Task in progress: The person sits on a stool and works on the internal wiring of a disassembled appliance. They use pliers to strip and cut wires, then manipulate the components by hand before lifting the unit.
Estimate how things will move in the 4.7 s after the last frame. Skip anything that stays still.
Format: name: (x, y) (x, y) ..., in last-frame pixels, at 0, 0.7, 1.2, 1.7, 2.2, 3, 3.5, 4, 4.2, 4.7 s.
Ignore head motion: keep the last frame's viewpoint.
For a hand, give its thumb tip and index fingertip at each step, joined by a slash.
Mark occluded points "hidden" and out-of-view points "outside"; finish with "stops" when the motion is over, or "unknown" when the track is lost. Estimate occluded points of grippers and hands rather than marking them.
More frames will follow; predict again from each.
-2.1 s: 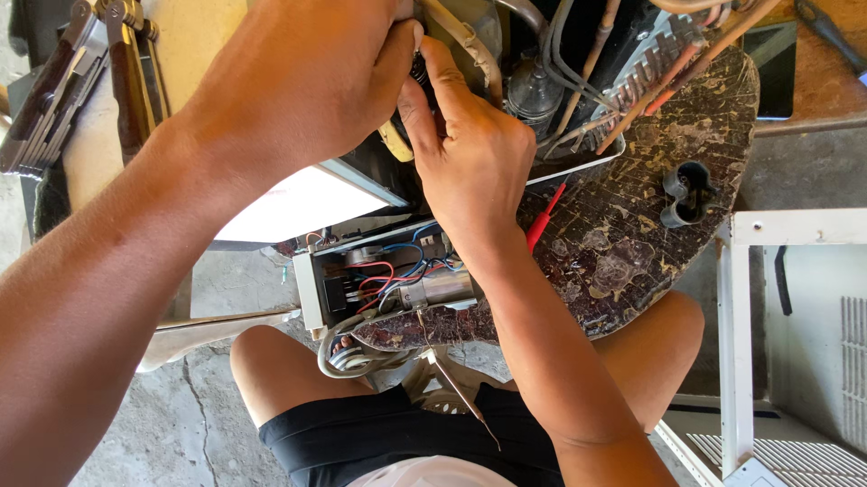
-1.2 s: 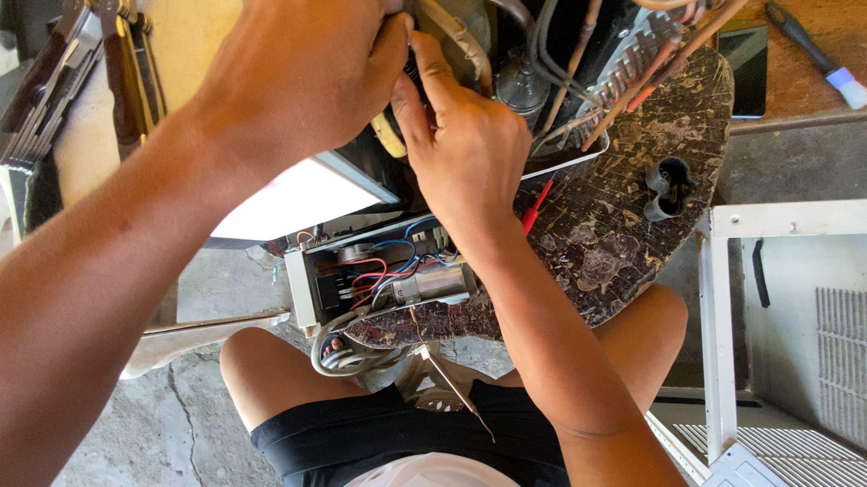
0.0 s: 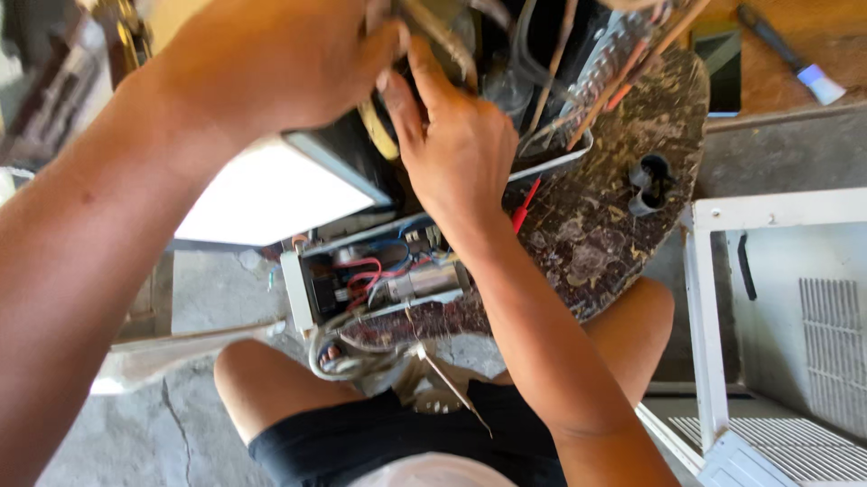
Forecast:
electrical control box with wires and capacitor: (374, 276) (374, 276) (374, 276) (374, 276) (374, 276) (406, 282) (428, 329) (451, 324) (450, 320) (498, 434)
yellow-sleeved wire harness: (378, 131) (380, 136) (365, 82) (424, 147) (599, 173) (554, 194) (554, 194) (560, 179) (547, 166) (544, 195)
left hand: (390, 36)/(367, 24) (395, 52)/(380, 47) (382, 50)/(379, 55) unknown
right hand: (382, 78)/(411, 31) (379, 76)/(403, 34) (379, 71)/(404, 37) (445, 131)/(451, 73) (744, 311)/(726, 263) (573, 275)/(595, 245) (515, 323)/(529, 268) (579, 275)/(548, 262) (566, 264)/(548, 250) (622, 306)/(571, 284)

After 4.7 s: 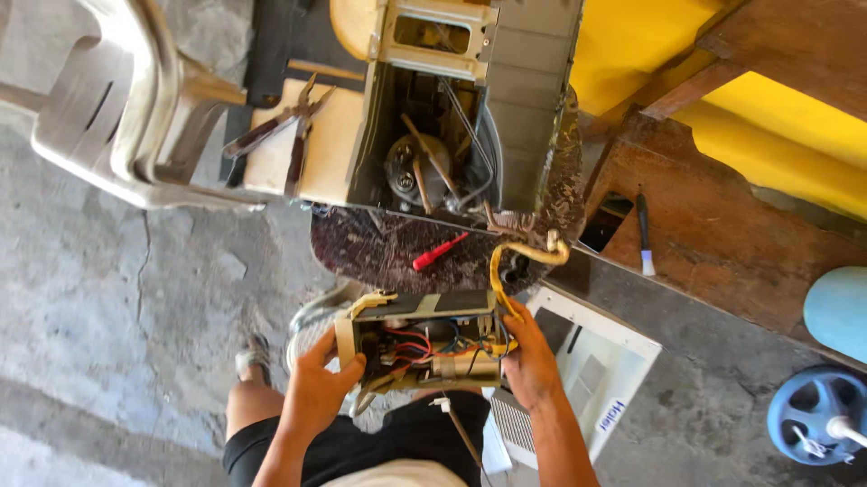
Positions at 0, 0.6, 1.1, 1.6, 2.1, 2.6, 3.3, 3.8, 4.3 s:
electrical control box with wires and capacitor: (425, 345) (387, 428) outside outside outside outside outside outside outside
paintbrush with black handle: (643, 235) (643, 235) (643, 235) (643, 235) (643, 235) (643, 235) (643, 235) (661, 260) (715, 354)
yellow-sleeved wire harness: (509, 250) (474, 363) outside outside outside outside (649, 432) (607, 421) (484, 424)
left hand: (361, 359)/(354, 323) (311, 470)/(315, 443) outside outside outside outside outside outside outside
right hand: (512, 317)/(497, 297) (503, 418)/(467, 402) outside outside outside outside (664, 318)/(664, 315) (636, 250)/(649, 238) (702, 338)/(709, 335)

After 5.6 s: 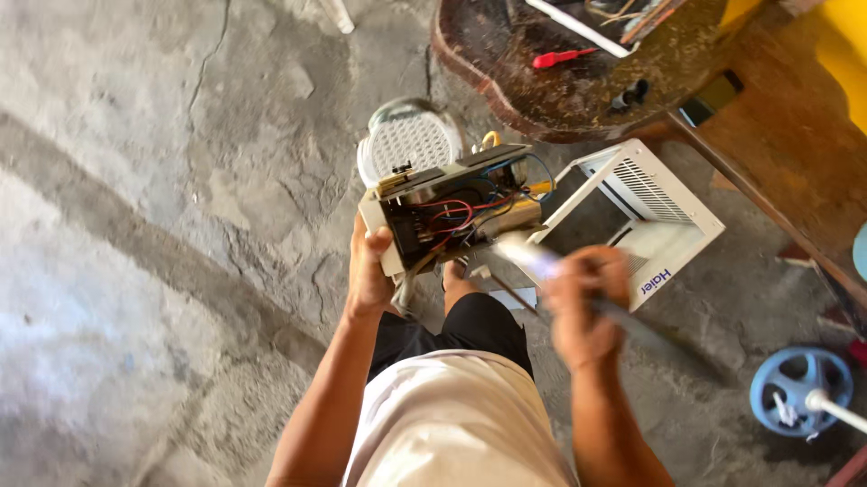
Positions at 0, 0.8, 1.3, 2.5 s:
electrical control box with wires and capacitor: (450, 210) (471, 11) (485, 39) (500, 321)
paintbrush with black handle: (603, 306) (488, 153) (454, 177) (410, 302)
yellow-sleeved wire harness: (522, 183) (510, 65) (479, 111) (454, 334)
left hand: (380, 235)/(388, 193) (422, 7)/outside (441, 8)/outside (502, 306)/(566, 314)
right hand: (575, 260)/(575, 261) (481, 96)/(473, 109) (469, 144)/(459, 149) (432, 319)/(427, 311)

